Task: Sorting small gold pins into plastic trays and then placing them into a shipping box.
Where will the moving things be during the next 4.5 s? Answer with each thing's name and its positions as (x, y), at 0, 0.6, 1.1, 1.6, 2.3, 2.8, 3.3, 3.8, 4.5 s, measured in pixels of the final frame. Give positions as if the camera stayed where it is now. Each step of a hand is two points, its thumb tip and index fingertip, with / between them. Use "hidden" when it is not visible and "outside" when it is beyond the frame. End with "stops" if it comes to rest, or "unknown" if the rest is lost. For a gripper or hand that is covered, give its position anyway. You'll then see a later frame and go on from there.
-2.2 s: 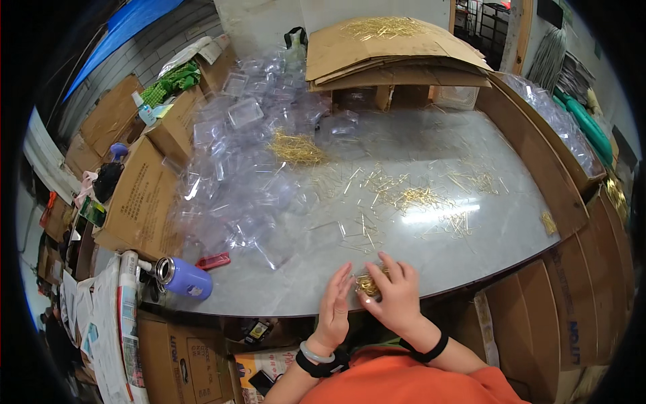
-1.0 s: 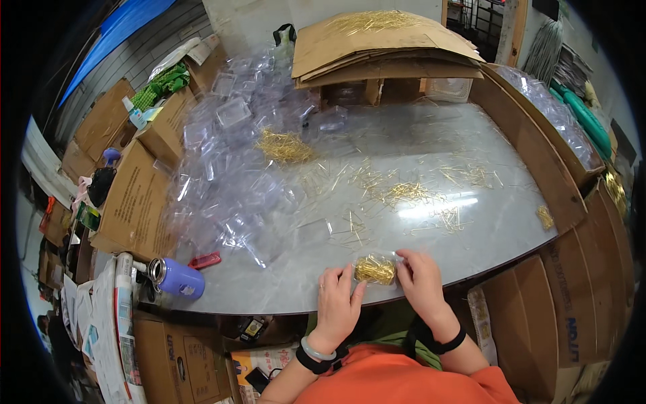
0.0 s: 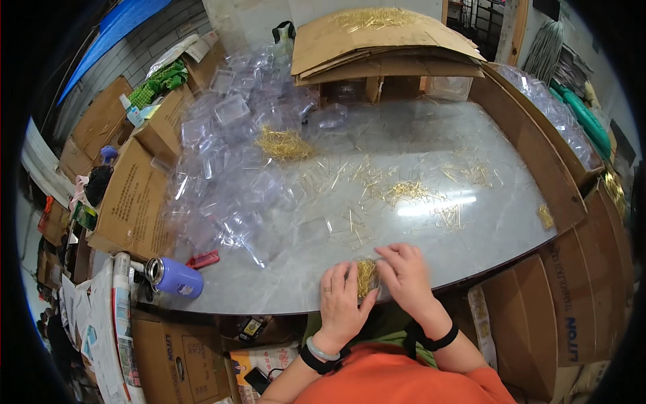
left hand: (374, 290)/(354, 264) (372, 296)/(358, 268) (376, 303)/(352, 262) (378, 306)/(358, 266) (375, 300)/(363, 269) (373, 300)/(359, 270) (371, 304)/(358, 269) (372, 303)/(358, 269) (374, 300)/(357, 267)
right hand: (381, 264)/(379, 254) (379, 272)/(377, 262) (361, 288)/(369, 257) (364, 295)/(371, 267) (384, 290)/(384, 279) (378, 296)/(380, 283) (374, 290)/(367, 276) (372, 285)/(373, 277) (385, 281)/(381, 275)

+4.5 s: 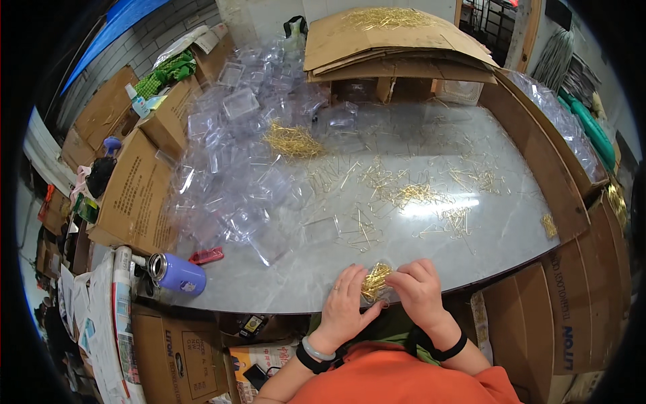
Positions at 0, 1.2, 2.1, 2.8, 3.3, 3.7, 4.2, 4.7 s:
clear plastic tray of gold pins: (376, 282) (374, 285) (372, 288) (377, 284) (384, 285) stops
left hand: (379, 302)/(364, 268) (377, 302)/(358, 264) (377, 303)/(349, 261) (362, 293)/(359, 284) (368, 289)/(360, 272) (382, 297)/(380, 270) (383, 296)/(379, 275) (381, 295)/(377, 275)
right hand: (392, 283)/(388, 278) (380, 297)/(373, 264) (365, 298)/(376, 272) (374, 287)/(379, 270) (384, 294)/(382, 263) (387, 292)/(394, 264) (400, 293)/(410, 271) (390, 298)/(401, 274)

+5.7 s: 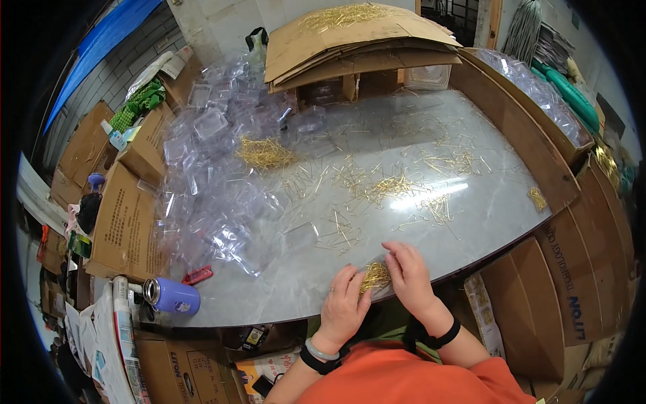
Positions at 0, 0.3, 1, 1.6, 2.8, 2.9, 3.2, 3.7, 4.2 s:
clear plastic tray of gold pins: (374, 277) (368, 279) (369, 273) (362, 279) (372, 273) (373, 270) (369, 266) (377, 268) (376, 268)
left hand: (368, 291)/(361, 272) (364, 291)/(351, 274) (367, 280)/(353, 266) (371, 295)/(352, 273) (336, 285)/(334, 267) (336, 286)/(334, 268) (343, 285)/(336, 266) (376, 280)/(368, 255) (374, 283)/(367, 255)
right hand: (384, 265)/(382, 250) (382, 263)/(377, 249) (380, 289)/(381, 293) (373, 277)/(369, 259) (366, 280)/(369, 251) (365, 282)/(370, 253) (363, 283)/(367, 253) (387, 264)/(387, 244) (383, 274)/(385, 248)

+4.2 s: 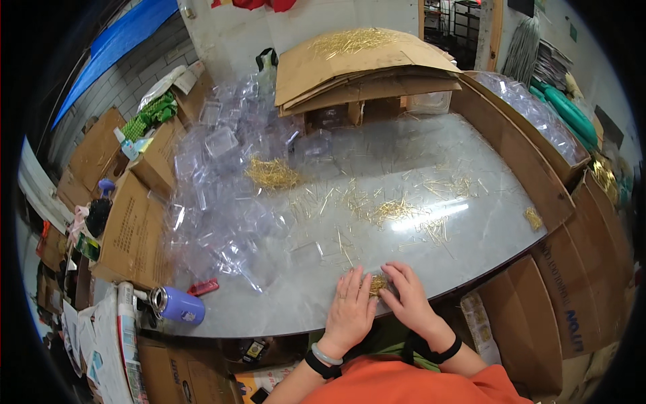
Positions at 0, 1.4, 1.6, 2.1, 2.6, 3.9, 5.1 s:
left hand: (374, 300)/(367, 274) (373, 301)/(364, 278) (372, 301)/(364, 278) (370, 301)/(365, 277) (358, 295)/(356, 272) (367, 301)/(364, 280) (378, 308)/(371, 277)
right hand: (382, 292)/(384, 267) (379, 280)/(380, 266) (381, 282)/(384, 273) (379, 289)/(382, 273) (366, 306)/(371, 275) (372, 304)/(377, 274) (385, 296)/(384, 289)

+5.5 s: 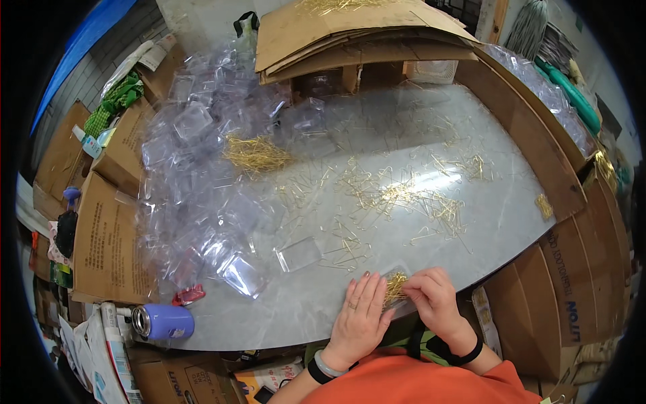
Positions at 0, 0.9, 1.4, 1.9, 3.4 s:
clear plastic tray of gold pins: (393, 288) (394, 286) (382, 291) (385, 287) (459, 247)
left hand: (390, 311)/(383, 279) (387, 309)/(386, 281) (391, 314)/(373, 276) (391, 315)/(374, 275) (389, 321)/(361, 279)
right hand: (407, 290)/(406, 284) (405, 294)/(411, 266) (388, 304)/(391, 273) (401, 280)/(402, 273) (479, 240)/(482, 228)

